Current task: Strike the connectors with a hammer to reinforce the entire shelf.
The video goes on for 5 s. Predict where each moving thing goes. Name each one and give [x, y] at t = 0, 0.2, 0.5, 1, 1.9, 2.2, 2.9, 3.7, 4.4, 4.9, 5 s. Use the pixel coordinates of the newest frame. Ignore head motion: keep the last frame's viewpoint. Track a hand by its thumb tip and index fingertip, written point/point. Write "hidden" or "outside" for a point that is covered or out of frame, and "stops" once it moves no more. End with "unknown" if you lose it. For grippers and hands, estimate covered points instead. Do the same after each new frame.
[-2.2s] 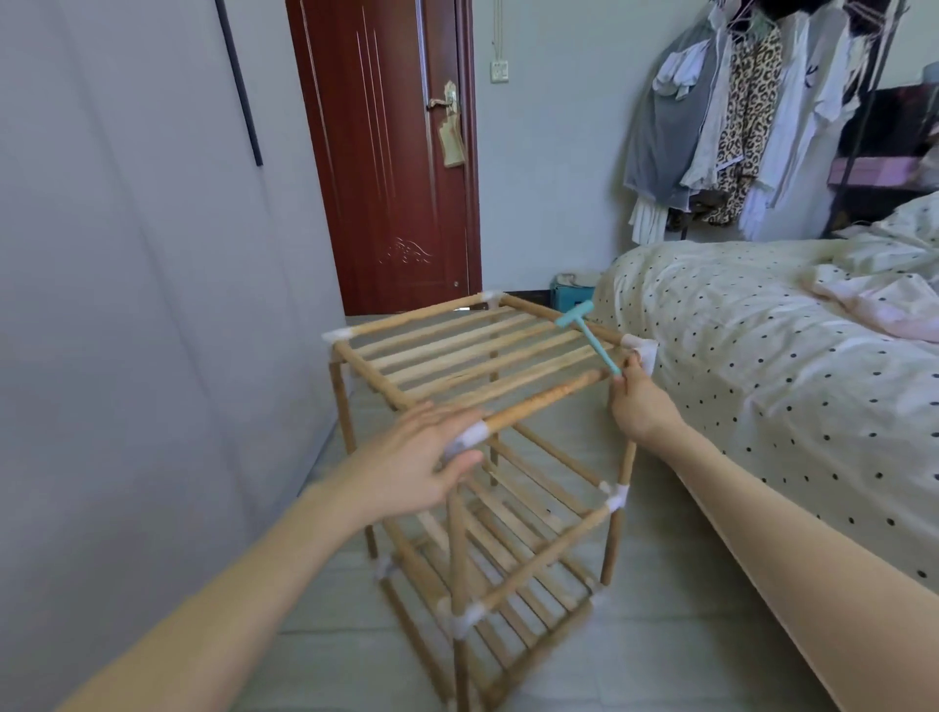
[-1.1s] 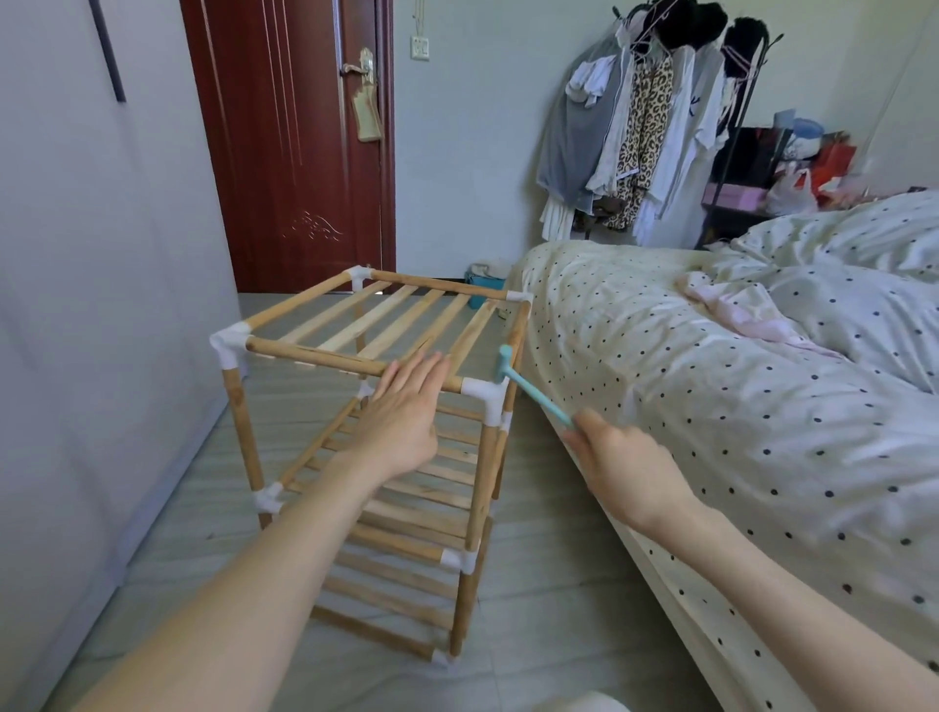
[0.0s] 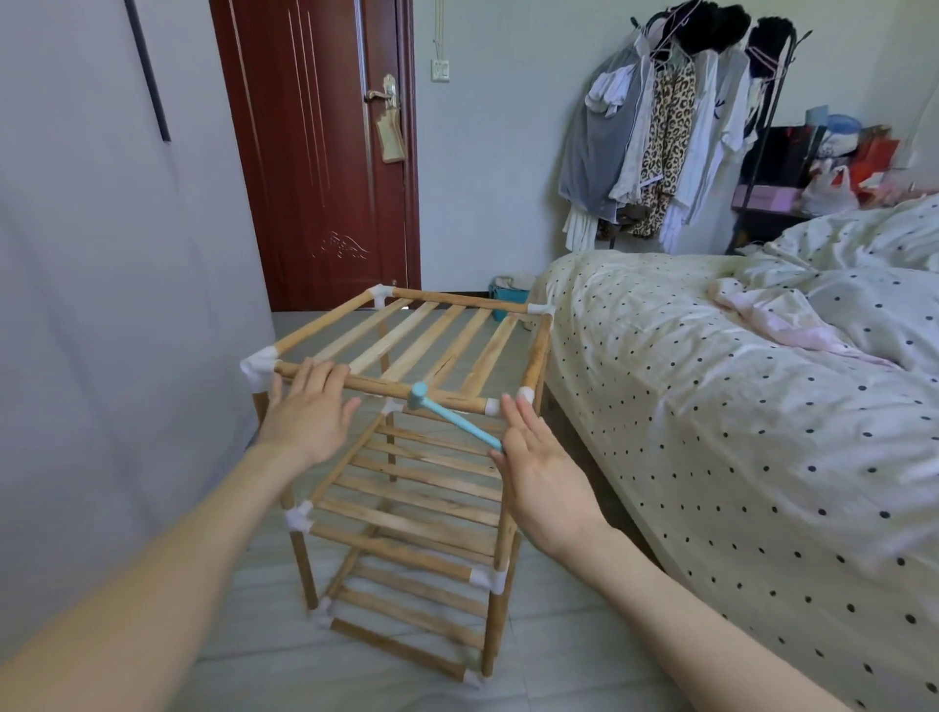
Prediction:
wooden slatted shelf: [411, 470] [415, 476] [413, 498] [406, 496] [396, 471] [396, 474] [383, 476] [390, 452] stops
small teal hammer: [453, 418] [511, 377] [523, 364] [468, 353] [492, 410] [522, 384] [546, 427] [593, 482] [511, 535] [499, 538] [519, 544]
left hand: [353, 392]/[345, 364] [386, 410]/[391, 366] [365, 438]/[385, 390] [357, 392]/[364, 412] [380, 435]/[404, 365] [373, 439]/[406, 369] [300, 387]/[308, 411] [346, 389]/[333, 383] [346, 386]/[332, 380] stops
right hand: [492, 445]/[493, 438] [545, 404]/[550, 371] [528, 412]/[523, 437] [487, 394]/[490, 369] [536, 417]/[545, 441] [554, 410]/[560, 440] [562, 462]/[562, 494] [585, 507]/[579, 518] [516, 573]/[511, 563] [494, 576]/[485, 577] [506, 580]/[494, 575]

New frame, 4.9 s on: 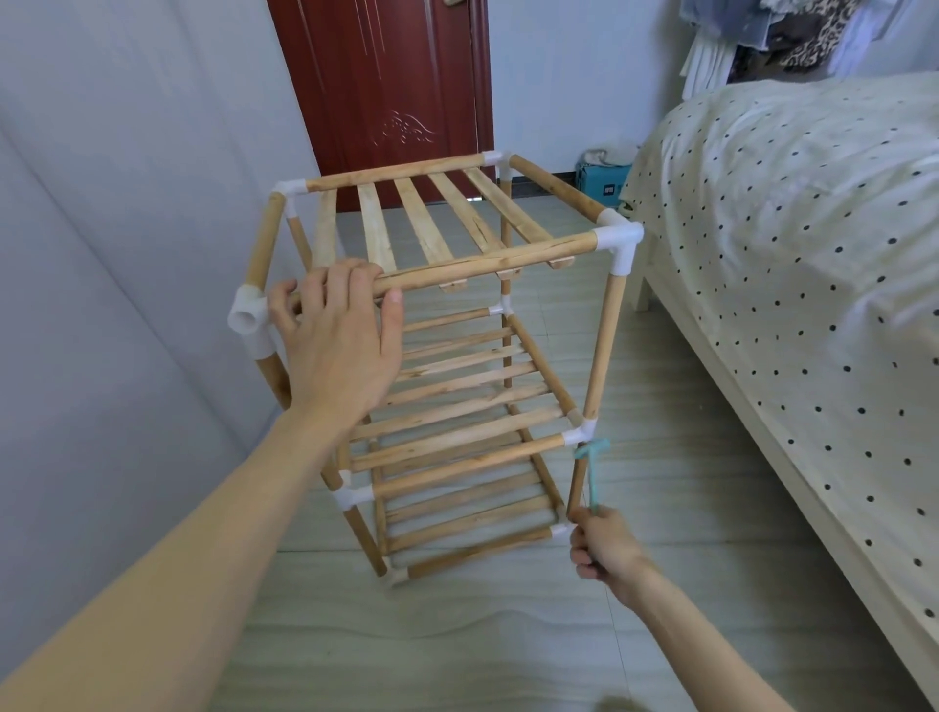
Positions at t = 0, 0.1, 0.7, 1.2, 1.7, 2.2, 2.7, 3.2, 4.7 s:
wooden slatted shelf: [445, 374] [442, 375] [479, 382] [490, 384] [530, 384] [530, 388] [532, 386] [531, 384] [545, 424]
small teal hammer: [593, 474] [619, 484] [622, 436] [701, 492] [733, 514] [764, 535] [811, 554] [661, 525] [736, 494]
left hand: [387, 287]/[372, 278] [379, 288]/[371, 272] [590, 255]/[603, 245] [522, 280]/[470, 256] [561, 271]/[538, 239] [560, 270]/[535, 261] [562, 270]/[532, 258] [558, 265]/[533, 251] [625, 339]/[634, 293]
right hand: [585, 517]/[574, 518] [600, 523]/[586, 518] [608, 463]/[586, 473] [693, 512]/[664, 517] [701, 531]/[679, 531] [696, 542]/[678, 536] [726, 551]/[718, 554] [669, 557]/[661, 552] [728, 537]/[695, 531]

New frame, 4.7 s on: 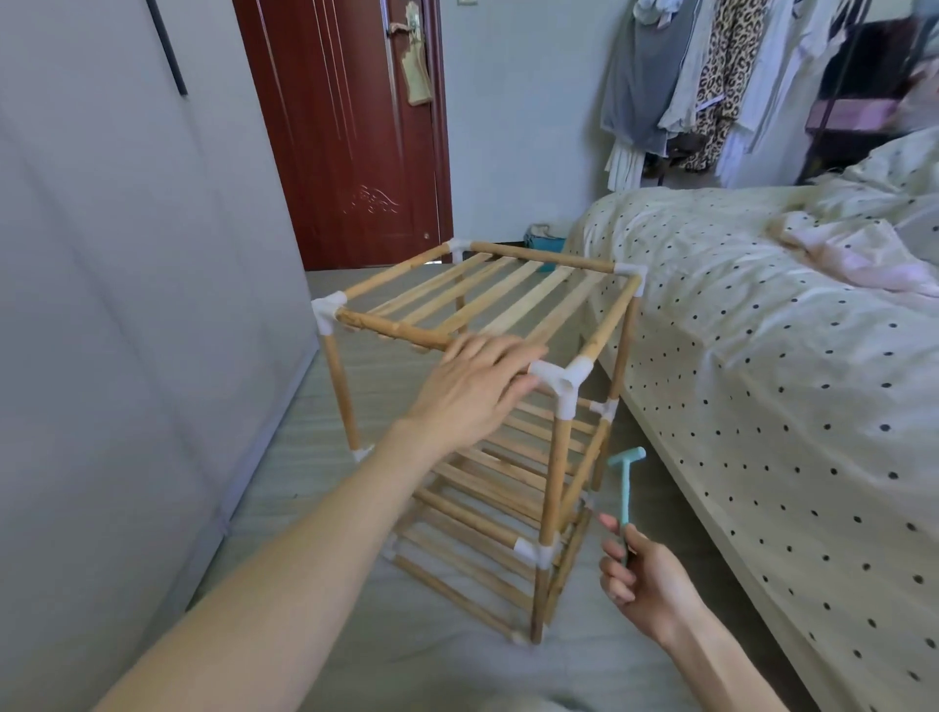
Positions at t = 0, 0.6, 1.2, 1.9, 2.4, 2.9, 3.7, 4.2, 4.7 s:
wooden slatted shelf: [484, 437] [493, 424] [496, 423] [496, 421] [479, 425] [465, 420] [432, 388] [438, 410] [438, 410]
small teal hammer: [625, 492] [670, 527] [621, 533] [616, 534] [606, 501] [564, 468] [564, 514] [590, 535] [544, 530]
left hand: [533, 377]/[541, 348] [546, 359]/[550, 322] [570, 352]/[560, 308] [571, 352]/[558, 313] [428, 360]/[428, 335] [375, 361]/[372, 354] [436, 472]/[430, 441] [435, 482]/[424, 458] [435, 482]/[424, 459]
right hand: [622, 525]/[598, 521] [661, 559]/[637, 559] [631, 562]/[616, 568] [606, 564]/[603, 575] [578, 510]/[553, 518] [535, 471]/[517, 476] [563, 540]/[549, 547] [578, 563]/[569, 556] [549, 547]/[538, 554]

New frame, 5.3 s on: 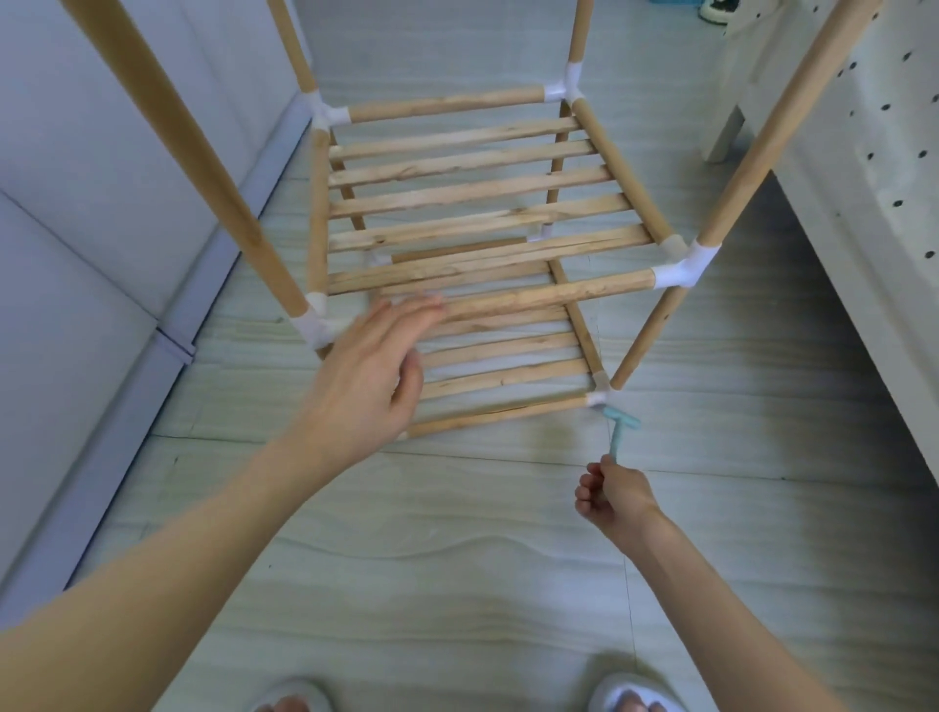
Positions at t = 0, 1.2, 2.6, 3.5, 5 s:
wooden slatted shelf: [477, 203] [511, 206] [490, 211] [515, 208] [497, 214]
small teal hammer: [616, 437] [649, 467] [736, 498] [533, 429] [694, 489]
left hand: [417, 356]/[441, 311] [647, 352]/[577, 282] [497, 316]/[491, 263] [349, 308]/[362, 280] [530, 320]/[547, 298]
right hand: [603, 460]/[587, 470] [648, 509]/[626, 514] [628, 483]/[615, 477] [543, 455]/[526, 472] [649, 520]/[636, 516]

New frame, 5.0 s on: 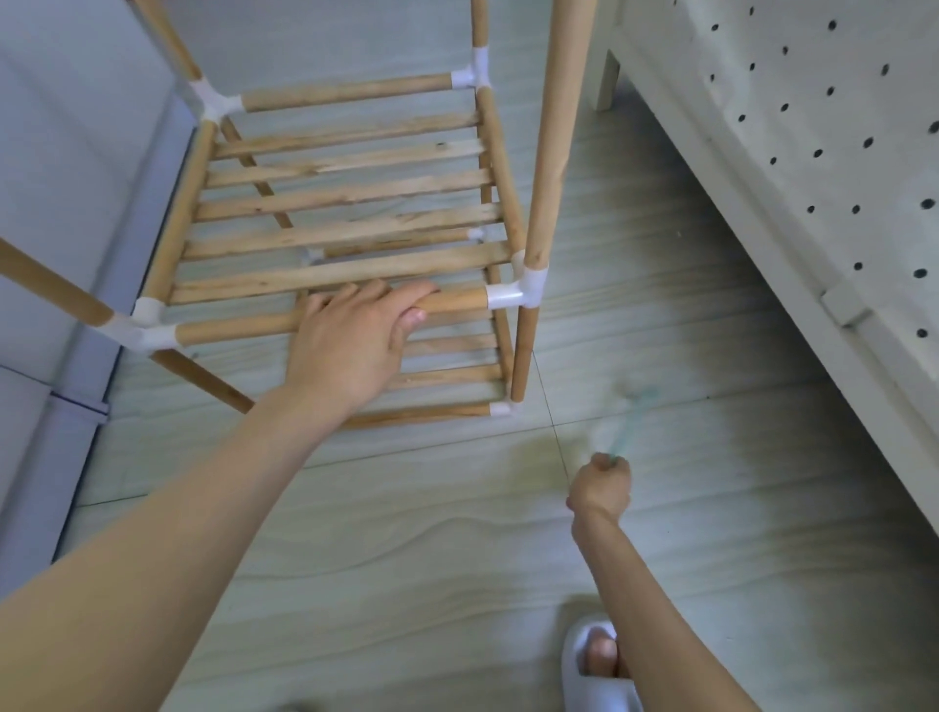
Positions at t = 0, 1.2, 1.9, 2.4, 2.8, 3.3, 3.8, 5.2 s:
wooden slatted shelf: [349, 203] [338, 226] [346, 189] [365, 193] [364, 188] [353, 190] [315, 166] [315, 166]
small teal hammer: [627, 427] [465, 449] [588, 444] [625, 450] [525, 442] [412, 540] [254, 575] hidden
left hand: [414, 302]/[432, 277] [263, 440]/[205, 368] [489, 296]/[491, 254] [417, 305]/[420, 245] [417, 308]/[418, 246] [407, 336]/[415, 264] [241, 586]/[257, 552] outside
right hand: [592, 467]/[581, 466] [468, 480]/[452, 492] [592, 477]/[572, 486] [568, 476]/[556, 474] [518, 489]/[515, 493] [448, 545]/[451, 572] [243, 546]/[255, 569] [116, 422]/[207, 396]

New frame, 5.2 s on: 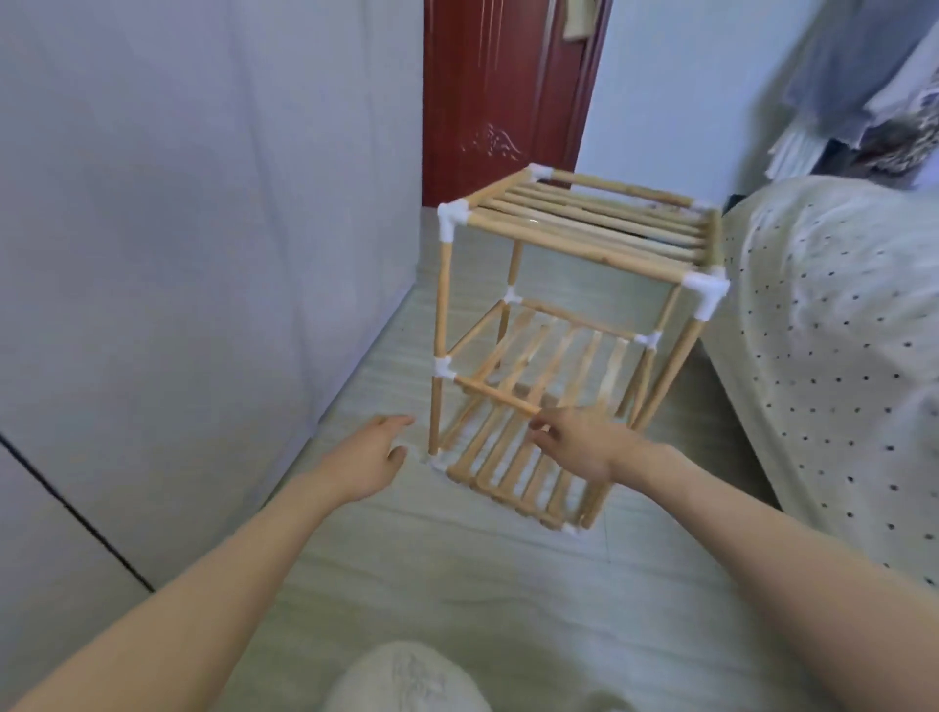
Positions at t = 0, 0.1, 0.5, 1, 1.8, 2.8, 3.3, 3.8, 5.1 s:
wooden slatted shelf: [558, 345] [558, 345] [557, 343] [572, 330] [614, 164] [541, 50] [482, 51] [431, 57] [377, 126]
left hand: [400, 448]/[409, 416] [435, 407]/[446, 375] [517, 188]/[518, 172] [502, 209]/[493, 220] outside outside outside [400, 6]/[410, 12] [347, 89]/[362, 99]
right hand: [528, 426]/[530, 431] [572, 369]/[566, 363] [688, 225]/[702, 219] [709, 236]/[708, 242] outside/[757, 6] outside outside outside/[445, 11] [371, 76]/[379, 95]

